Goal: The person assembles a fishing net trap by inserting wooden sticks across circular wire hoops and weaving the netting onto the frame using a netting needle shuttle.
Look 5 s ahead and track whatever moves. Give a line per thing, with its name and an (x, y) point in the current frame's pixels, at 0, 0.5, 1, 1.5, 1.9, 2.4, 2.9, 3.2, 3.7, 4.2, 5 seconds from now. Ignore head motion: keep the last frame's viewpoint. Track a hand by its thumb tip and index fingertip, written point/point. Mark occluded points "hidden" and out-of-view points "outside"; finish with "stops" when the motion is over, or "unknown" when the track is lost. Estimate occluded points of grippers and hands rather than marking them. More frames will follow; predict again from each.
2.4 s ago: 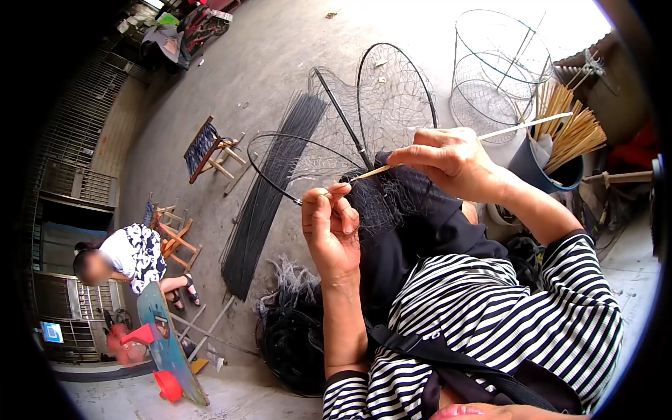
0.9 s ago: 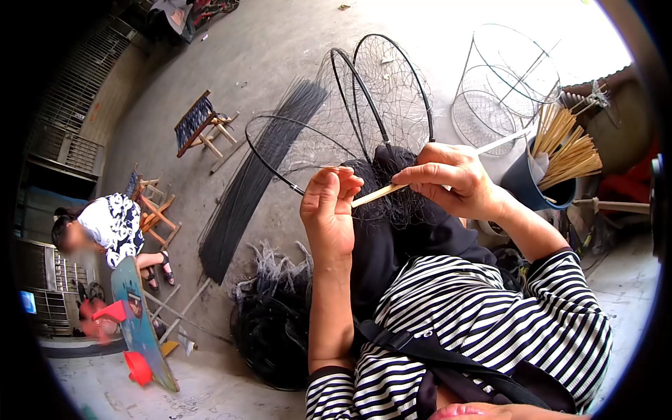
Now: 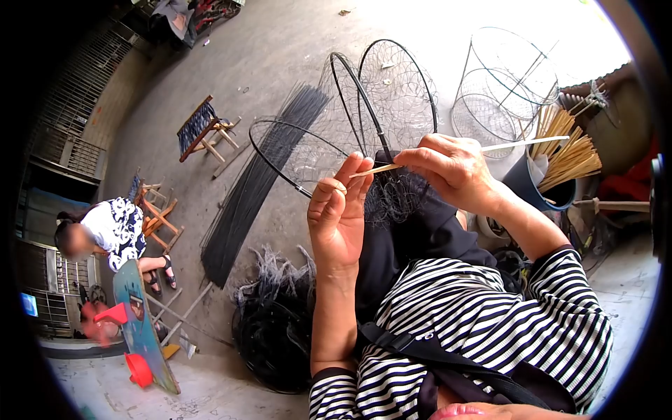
black wire-hoop net trap: (357, 128) (356, 129) (357, 129) (375, 116) (392, 113) (411, 105) (419, 105) (417, 105) (414, 106) (414, 108) (395, 112)
thin bamboo stick: (452, 154) (449, 157) (452, 154) (417, 122) (451, 104) (482, 127) (490, 131) (492, 133) (512, 134) (496, 139) (476, 157)
left hand: (337, 195)/(342, 187) (323, 188)/(334, 175) (336, 189)/(343, 182) (336, 183)/(337, 175) (391, 181)/(390, 174) (366, 139)/(378, 141) (363, 144)/(369, 151) (360, 145)/(367, 153) (365, 144)/(376, 155) (385, 147)/(393, 152) (354, 153)/(362, 151)
right hand: (413, 169)/(408, 160) (416, 170)/(414, 164) (416, 168)/(414, 163) (423, 126)/(408, 113) (457, 109)/(447, 106) (472, 137)/(460, 126) (473, 140)/(458, 126) (469, 140)/(455, 127) (456, 139)/(445, 126) (461, 154)/(448, 140) (448, 180)/(423, 169)

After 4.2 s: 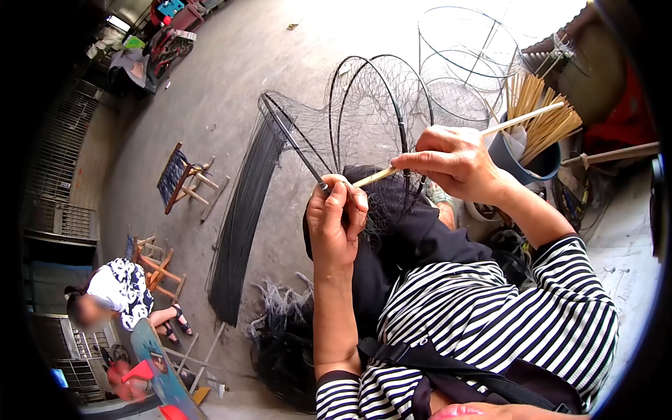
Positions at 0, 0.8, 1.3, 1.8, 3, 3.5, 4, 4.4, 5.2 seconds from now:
black wire-hoop net trap: (357, 134) (337, 146) (334, 147) (334, 145) (323, 147) (321, 137) (322, 144) (316, 140) (344, 131)
thin bamboo stick: (454, 144) (433, 173) (432, 168) (431, 167) (411, 161) (389, 150) (389, 151) (387, 171) (404, 138)
left hand: (336, 184)/(345, 187) (307, 197)/(315, 191) (302, 208)/(315, 202) (323, 205)/(326, 198) (309, 203)/(316, 197) (323, 205)/(331, 191) (342, 224)/(341, 221) (336, 186)/(332, 183) (344, 197)/(346, 185)
right hand: (419, 169)/(399, 161) (409, 201)/(375, 202) (412, 186)/(373, 180) (399, 182)/(378, 174) (385, 178)/(363, 173) (362, 157)/(344, 146) (367, 158)/(347, 152) (366, 205)/(340, 200) (384, 154)/(361, 145)

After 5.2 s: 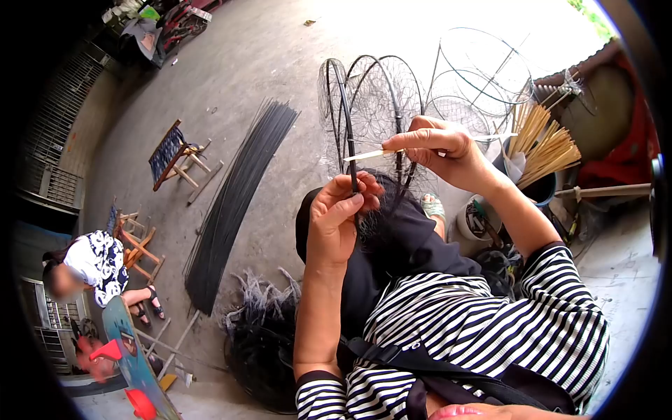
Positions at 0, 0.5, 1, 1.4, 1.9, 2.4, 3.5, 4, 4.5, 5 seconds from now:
black wire-hoop net trap: (372, 126) (382, 129) (385, 128) (388, 130) (359, 126) (350, 143) (345, 147) (340, 136) (365, 136) (349, 131)
thin bamboo stick: (430, 143) (452, 137) (480, 159) (462, 179) (419, 175) (424, 162) (416, 164) (396, 180) (416, 157) (405, 162)
left hand: (360, 192)/(364, 181) (359, 186)/(363, 186) (361, 183)/(359, 171) (358, 189)/(358, 168) (365, 194)/(362, 173) (335, 194)/(336, 186) (343, 213)/(341, 209) (330, 172)/(344, 174) (334, 184)/(340, 191) (347, 188)/(350, 191)
right hand: (407, 155)/(388, 142) (425, 159)/(393, 162) (431, 168)/(400, 148) (429, 181)/(398, 159) (384, 181)/(361, 164) (392, 175)/(368, 174) (377, 184)/(353, 180) (365, 201)/(341, 204) (390, 160)/(371, 152) (360, 193)/(360, 161)

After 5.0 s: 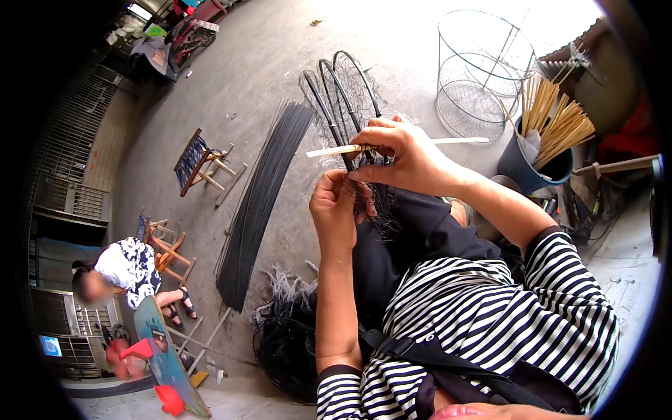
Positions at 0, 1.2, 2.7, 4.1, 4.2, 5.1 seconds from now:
black wire-hoop net trap: (344, 121) (332, 130) (353, 163) (285, 138) (284, 136) (368, 207)
thin bamboo stick: (399, 144) (387, 146) (414, 150) (323, 144) (326, 136) (368, 149)
left hand: (350, 174)/(353, 176) (340, 165)/(355, 172) (298, 204)/(295, 182) (285, 179)/(265, 168) (296, 183)/(275, 173) (307, 164)/(310, 159)
right hand: (359, 176)/(357, 147) (361, 173)/(358, 163) (365, 182)/(325, 178) (430, 214)/(409, 214) (433, 214)/(412, 213) (349, 140)/(340, 119)

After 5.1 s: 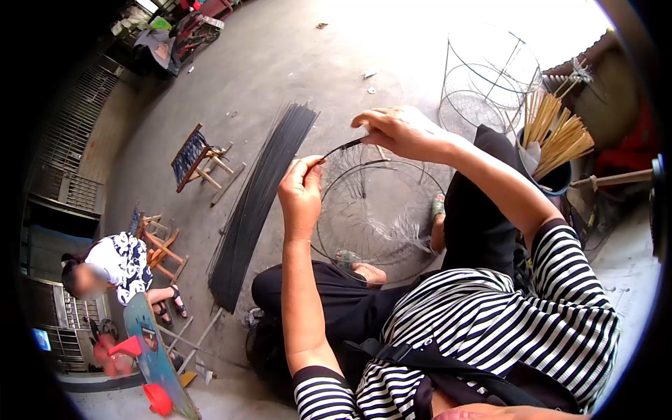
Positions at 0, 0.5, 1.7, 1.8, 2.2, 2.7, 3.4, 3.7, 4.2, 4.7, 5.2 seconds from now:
black wire-hoop net trap: (378, 210) (384, 212) (382, 214) (382, 215) (383, 213) (385, 214) (394, 206) (387, 213) (392, 207) stops
thin bamboo stick: (380, 152) (390, 155) (381, 156) (388, 154) (388, 156) (380, 159) (353, 174) (356, 172) (367, 162) stops
left hand: (318, 164)/(320, 159) (305, 198)/(308, 199) (305, 214)/(310, 212) (307, 200)/(310, 200) (368, 157)/(362, 145) (350, 158)/(347, 158) (330, 186)/(328, 187) (328, 170)/(325, 171) (347, 143)/(343, 141) (351, 142)/(350, 153) (353, 152)/(351, 144)
right hand: (363, 142)/(355, 120) (363, 148)/(357, 145) (398, 148)/(399, 145) (408, 151)/(414, 151) (406, 155)/(408, 155) (406, 157)/(407, 157) (385, 125)/(384, 123) (410, 147)/(404, 145) (429, 148)/(425, 148) (425, 148)/(421, 144) (424, 139)/(414, 133)

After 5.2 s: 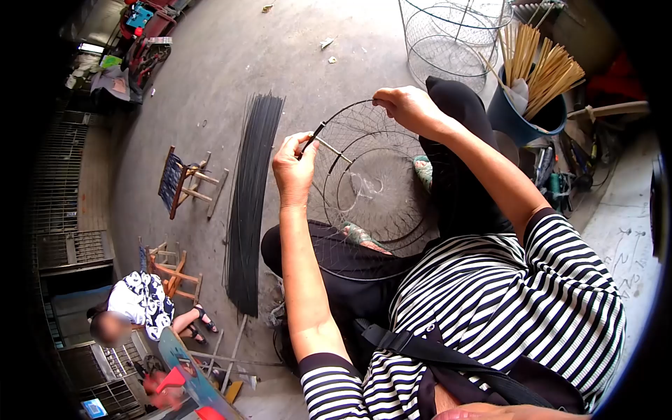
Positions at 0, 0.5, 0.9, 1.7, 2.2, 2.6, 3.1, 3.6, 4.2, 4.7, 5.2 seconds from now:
black wire-hoop net trap: (376, 191) (368, 179) (369, 192) (369, 175) (363, 194) (357, 195) (359, 196) (356, 196) (365, 194) (361, 192) (356, 193)
thin bamboo stick: (335, 151) (325, 162) (340, 164) (328, 161) (317, 178) (306, 185) (304, 180) (311, 182) (317, 176) (315, 173) (312, 172)
netting needle with green twine: hidden hidden hidden (488, 140) (266, 56) (301, 171) (334, 196) (367, 237) (432, 203) (500, 107) (323, 163)
left hand: (314, 142)/(310, 134) (279, 157)/(274, 155) (291, 159)/(289, 156) (293, 161)/(290, 156) (300, 163)/(295, 159) (293, 177)/(288, 164) (289, 172)/(290, 167) (295, 162)/(289, 164) (292, 158)/(286, 158) (283, 155)/(279, 154) (287, 159)/(280, 150)
right hand: (390, 105)/(377, 101) (436, 173)/(428, 152) (480, 162)/(484, 154) (483, 146)/(489, 139) (274, 94)/(273, 92) (320, 189)/(315, 192) (351, 195)/(348, 189) (366, 211)/(358, 206) (422, 221)/(414, 200) (510, 122)/(502, 135) (342, 175)/(346, 167)

